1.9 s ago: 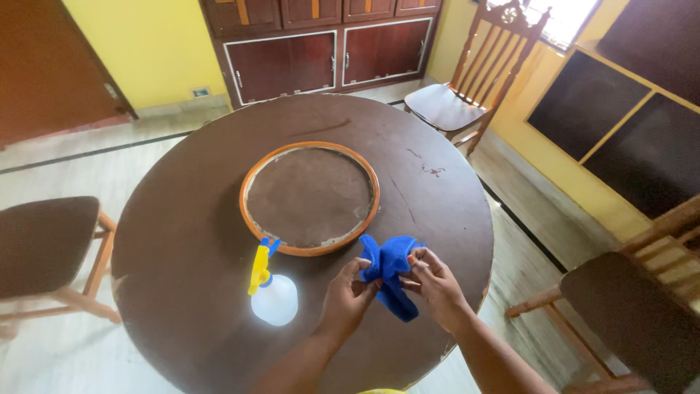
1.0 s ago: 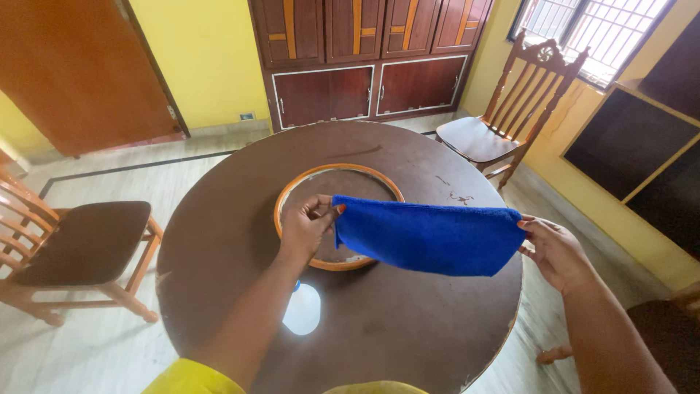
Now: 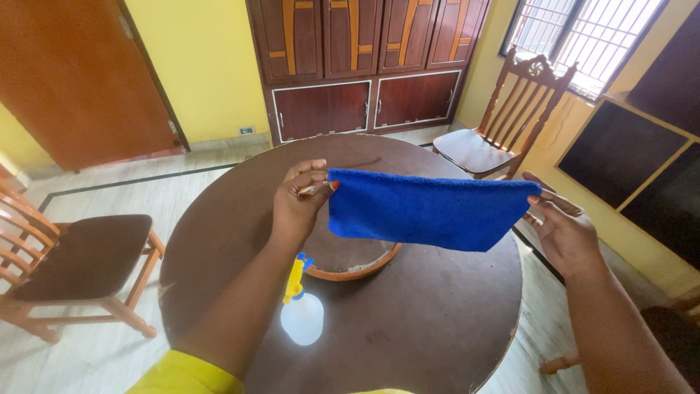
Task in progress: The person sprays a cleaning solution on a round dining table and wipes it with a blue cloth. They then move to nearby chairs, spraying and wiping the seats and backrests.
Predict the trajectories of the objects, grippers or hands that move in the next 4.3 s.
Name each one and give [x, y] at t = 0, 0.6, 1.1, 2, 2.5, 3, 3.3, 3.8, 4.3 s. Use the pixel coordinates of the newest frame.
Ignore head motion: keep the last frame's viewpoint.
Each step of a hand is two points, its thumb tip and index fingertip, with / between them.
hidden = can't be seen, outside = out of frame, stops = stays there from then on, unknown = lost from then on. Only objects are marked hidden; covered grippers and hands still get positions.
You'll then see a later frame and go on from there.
blue cloth: [427, 211] [420, 232] [428, 256] [417, 261] [391, 250] [389, 248] [393, 248] [402, 261] [413, 254]
left hand: [334, 185]/[334, 177] [332, 201]/[318, 195] [343, 255]/[359, 250] [348, 272]/[387, 238] [387, 252]/[365, 198] [386, 242]/[362, 198] [388, 234]/[362, 197] [384, 219]/[370, 190] [395, 256]/[394, 244]
right hand: [535, 198]/[531, 188] [515, 209]/[511, 207] [509, 217]/[516, 204] [490, 232]/[484, 218] [416, 273]/[415, 262] [398, 279]/[395, 262] [389, 284]/[403, 230] [418, 256]/[414, 244] [454, 231]/[432, 234]

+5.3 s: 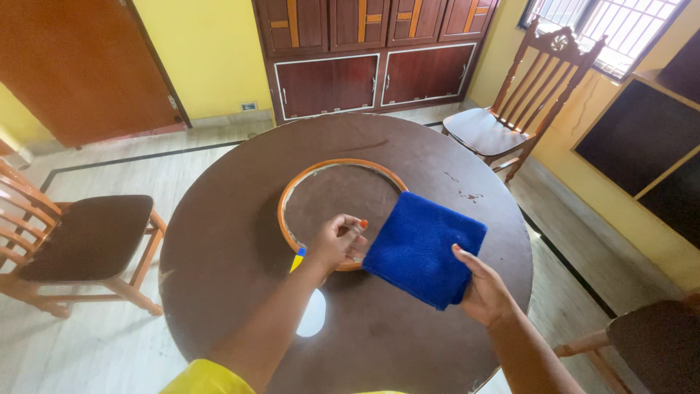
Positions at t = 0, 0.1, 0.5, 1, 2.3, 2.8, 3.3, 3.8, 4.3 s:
blue cloth: [424, 248] [440, 253] [458, 253] [470, 259] [528, 306] [586, 361] outside outside outside
white spray bottle with yellow trigger head: [312, 310] [312, 310] [312, 310] [311, 302] [337, 325] [364, 329] outside outside outside
left hand: [363, 223]/[363, 227] [334, 220]/[339, 222] [272, 287]/[276, 258] [318, 291]/[297, 254] [341, 320]/[329, 283] [362, 311]/[355, 282] [508, 341]/[506, 329] [678, 391]/[661, 387] outside/[690, 357]
right hand: [459, 247]/[440, 243] [476, 243]/[451, 241] [493, 245]/[470, 240] [500, 253]/[479, 248] [557, 311]/[538, 299] [621, 370]/[598, 352] outside outside outside

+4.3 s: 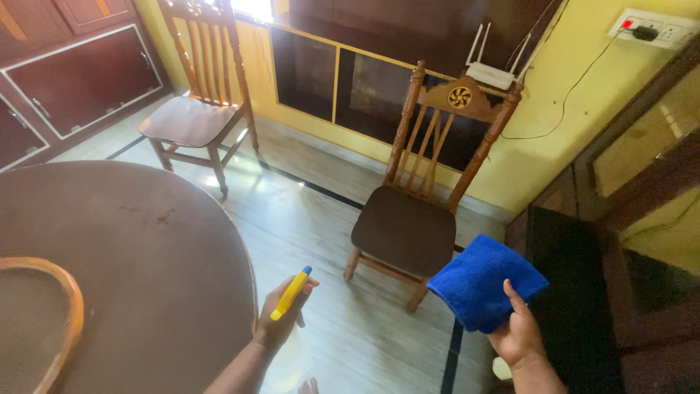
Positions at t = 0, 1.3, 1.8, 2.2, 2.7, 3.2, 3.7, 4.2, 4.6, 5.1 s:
blue cloth: [486, 282] [475, 217] [478, 204] [459, 226] [427, 237] [422, 241] [422, 248] [394, 234] [332, 238] [419, 221]
white spray bottle with yellow trigger head: [288, 335] [308, 227] [346, 218] [353, 225] [342, 228] [336, 237] [328, 244] [320, 245] [315, 249] [309, 265]
left hand: [309, 284]/[316, 285] [331, 197]/[335, 203] [361, 204]/[361, 210] [365, 214]/[365, 216] [353, 217]/[348, 220] [346, 228]/[343, 229] [338, 233]/[335, 236] [331, 235]/[330, 236] [330, 243]/[323, 244] [316, 262]/[316, 256]
right hand: [508, 283]/[495, 275] [492, 214]/[486, 215] [490, 200]/[486, 203] [469, 217]/[466, 226] [433, 228]/[436, 243] [426, 232]/[430, 248] [424, 242]/[434, 254] [383, 247]/[382, 229] [331, 251]/[323, 238] [410, 232]/[413, 217]

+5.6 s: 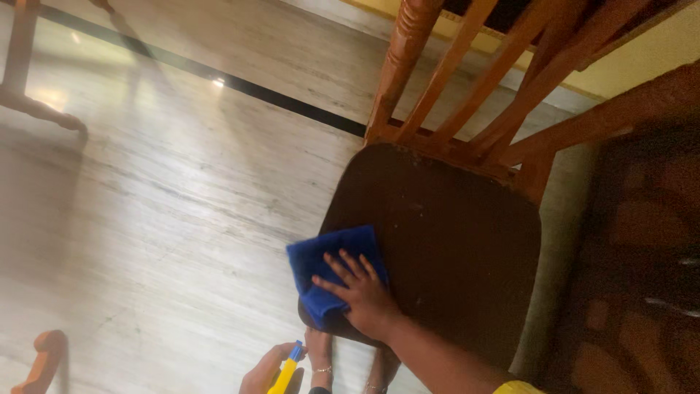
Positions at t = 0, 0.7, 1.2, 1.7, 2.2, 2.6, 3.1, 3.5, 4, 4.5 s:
blue cloth: [335, 271] [516, 216] [365, 197] [463, 271] [472, 307] [372, 315] [374, 337] [486, 366] [555, 348] [630, 325]
white spray bottle with yellow trigger head: [284, 377] [287, 372] [279, 378] [281, 379] [282, 377] [282, 379] [280, 386] outside outside outside
left hand: [299, 370]/[298, 348] [299, 373]/[299, 350] [292, 375]/[290, 353] [298, 373]/[295, 352] [309, 371]/[300, 352] [302, 368]/[300, 349] [297, 374]/[298, 351] outside/[301, 373] outside outside
right hand: [342, 303]/[316, 277] [477, 215]/[506, 197] [355, 235]/[345, 199] [483, 312]/[444, 277] [440, 334]/[445, 298] [356, 353]/[348, 314] [380, 374]/[359, 352] outside/[467, 372] [566, 350]/[571, 329] [676, 308]/[668, 285]

